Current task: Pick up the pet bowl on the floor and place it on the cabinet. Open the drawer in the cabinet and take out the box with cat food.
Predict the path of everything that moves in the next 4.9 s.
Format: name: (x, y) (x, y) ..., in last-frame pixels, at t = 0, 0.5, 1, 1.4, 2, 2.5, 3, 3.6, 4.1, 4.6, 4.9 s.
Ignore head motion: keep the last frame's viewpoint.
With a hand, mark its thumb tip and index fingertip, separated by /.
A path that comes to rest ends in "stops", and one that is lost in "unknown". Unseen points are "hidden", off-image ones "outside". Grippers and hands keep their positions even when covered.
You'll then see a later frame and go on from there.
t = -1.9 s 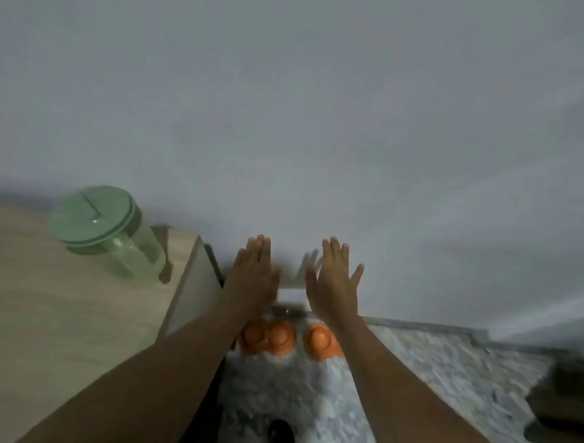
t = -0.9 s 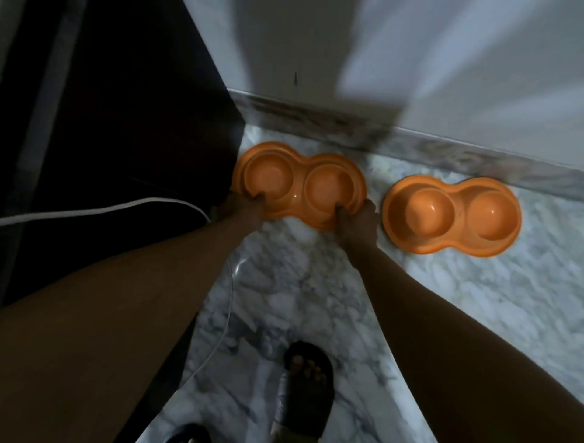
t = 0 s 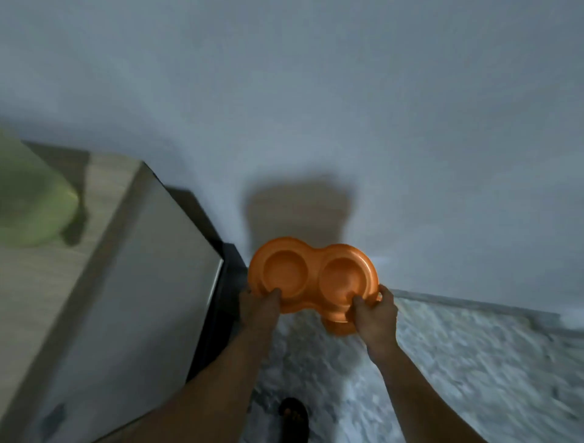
orange double pet bowl: (313, 278) outside hidden outside outside outside stops
wooden cabinet door: hidden hidden (82, 383) (82, 383) (82, 383) (82, 383) (82, 383) (82, 383) (68, 397) (47, 404) (30, 413)
left hand: (283, 290)/(263, 287) outside unknown
right hand: (351, 291)/(373, 287) outside unknown

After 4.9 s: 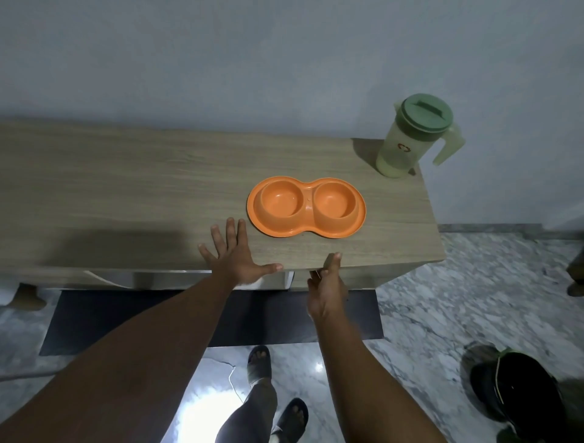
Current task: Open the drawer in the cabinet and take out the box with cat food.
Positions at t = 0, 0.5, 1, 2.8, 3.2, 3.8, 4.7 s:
wooden cabinet door: (347, 277) (346, 282) (387, 324) (441, 324) stops
clear plastic cat food box: hidden hidden hidden hidden hidden (346, 299) (273, 339)
clear lid with blue label: hidden hidden hidden hidden hidden (346, 292) (271, 325)
right hand: (334, 253)/(318, 262) (315, 274)/(339, 285) (422, 334)/(419, 317) unknown

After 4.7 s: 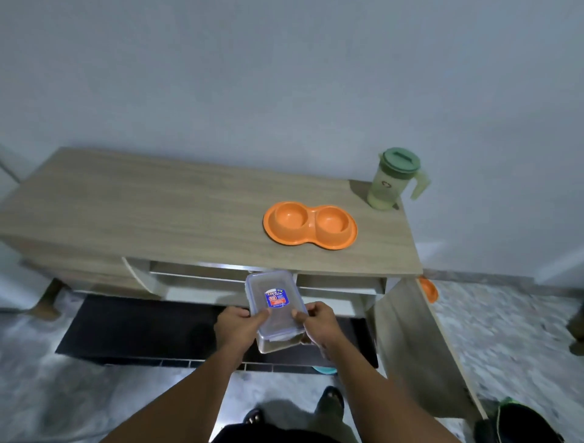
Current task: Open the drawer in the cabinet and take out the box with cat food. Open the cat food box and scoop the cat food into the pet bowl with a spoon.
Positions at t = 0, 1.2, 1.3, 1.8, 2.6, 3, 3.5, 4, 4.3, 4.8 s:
clear plastic cat food box: (276, 313) (292, 161) (294, 164) (298, 181) (299, 182) (298, 184) (301, 185) (301, 185) (299, 185) (270, 178)
clear lid with blue label: (276, 302) (294, 152) (296, 156) (299, 172) (300, 174) (299, 175) (301, 176) (302, 174) (300, 175) (270, 167)
left hand: (272, 308)/(258, 317) (286, 154)/(271, 167) (291, 158)/(275, 174) (289, 173)/(276, 191) (292, 171)/(280, 177) (311, 157)/(296, 156) (321, 165)/(302, 168) (322, 161)/(304, 155) (293, 162)/(267, 169) (255, 163)/(244, 172)
right hand: (293, 310)/(301, 312) (313, 144)/(314, 141) (312, 146)/(315, 143) (311, 163)/(321, 164) (310, 165)/(330, 176) (309, 180)/(335, 191) (306, 175)/(319, 198) (309, 178)/(320, 193) (321, 172)/(334, 178) (290, 171)/(292, 174)

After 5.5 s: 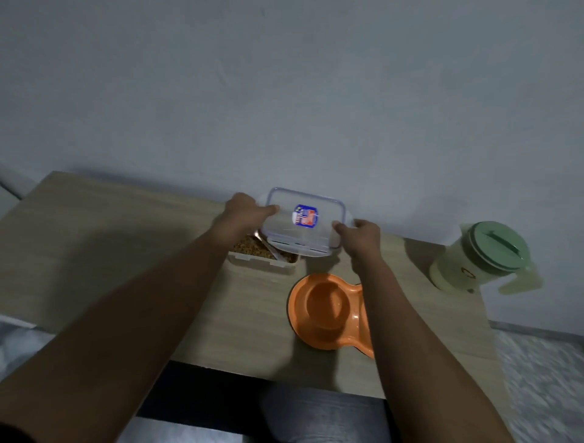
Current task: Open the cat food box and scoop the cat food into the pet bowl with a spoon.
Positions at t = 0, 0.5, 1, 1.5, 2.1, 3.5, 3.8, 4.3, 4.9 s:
clear plastic cat food box: (261, 248) (261, 248) (261, 248) (261, 248) (267, 237) (287, 244) stops
clear lid with blue label: (305, 219) (378, 243) (369, 252) stops
metal spoon: (271, 247) (271, 247) (271, 247) (271, 247) (257, 237) (302, 246) (304, 248) (306, 244) (357, 311)
left hand: (280, 206)/(260, 219) (345, 248)/(331, 236) (344, 262)/(323, 250) (322, 212)/(304, 201) (255, 267)/(236, 214) (276, 270)/(257, 214) stops
right hand: (331, 223)/(340, 227) (397, 255)/(405, 246) (397, 270)/(400, 265) (360, 236)/(364, 227) (275, 247)/(272, 247) (318, 248)/(311, 241) (318, 246)/(314, 247) (326, 241)/(322, 243) (368, 312)/(364, 308)

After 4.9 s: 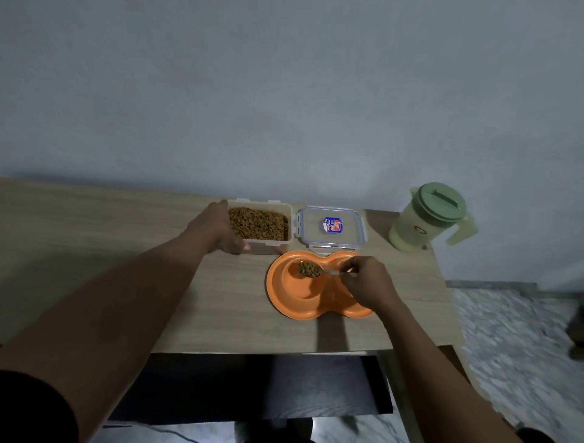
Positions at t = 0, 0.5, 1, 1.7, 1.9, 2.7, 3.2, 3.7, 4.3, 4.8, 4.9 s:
metal spoon: (328, 271) (309, 232) (277, 220) (277, 222) (285, 220) (325, 262) (292, 226) (270, 236) (275, 231) (305, 241) (315, 253)
right hand: (339, 274)/(335, 272) (327, 238)/(322, 233) (290, 228)/(283, 219) (288, 221)/(281, 221) (299, 221)/(290, 221) (348, 268)/(337, 263) (309, 234)/(300, 224) (278, 236)/(272, 237) (286, 230)/(281, 229) (321, 242)/(315, 241) (330, 257)/(326, 256)

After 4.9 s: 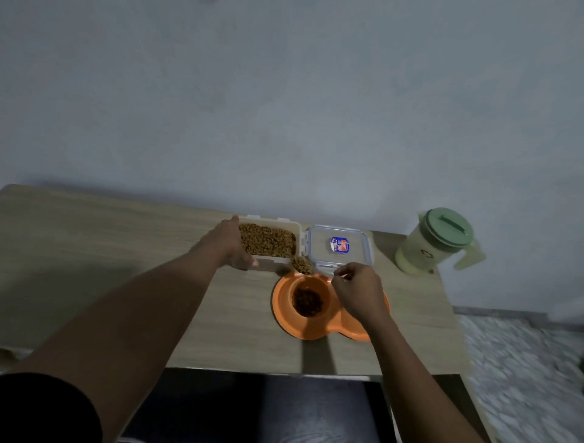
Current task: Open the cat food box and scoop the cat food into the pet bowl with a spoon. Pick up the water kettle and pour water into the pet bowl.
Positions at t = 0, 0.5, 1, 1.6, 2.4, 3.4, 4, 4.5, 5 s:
clear plastic cat food box: (268, 241) (269, 242) (274, 242) (240, 231) (239, 231) (240, 236) stops
metal spoon: (322, 271) (336, 278) (319, 246) (273, 244) (277, 252) stops
green lidded water pitcher: (434, 241) (434, 241) (434, 241) (434, 241) (434, 241) (437, 242) (432, 272) (423, 290) (433, 287)
left hand: (257, 265)/(232, 213) (260, 271)/(237, 226) (270, 265)/(276, 216) (236, 254)/(244, 207) (236, 255)/(245, 207) (335, 339)/(292, 295) (342, 339)/(301, 299) (339, 340)/(298, 300) (338, 343)/(293, 301)
right hand: (337, 277)/(333, 275) (355, 291)/(348, 284) (324, 269)/(325, 256) (273, 263)/(275, 254) (274, 267)/(279, 257) (478, 247)/(470, 255) (457, 250)/(467, 273) (416, 279)/(447, 279) (403, 280)/(435, 273)

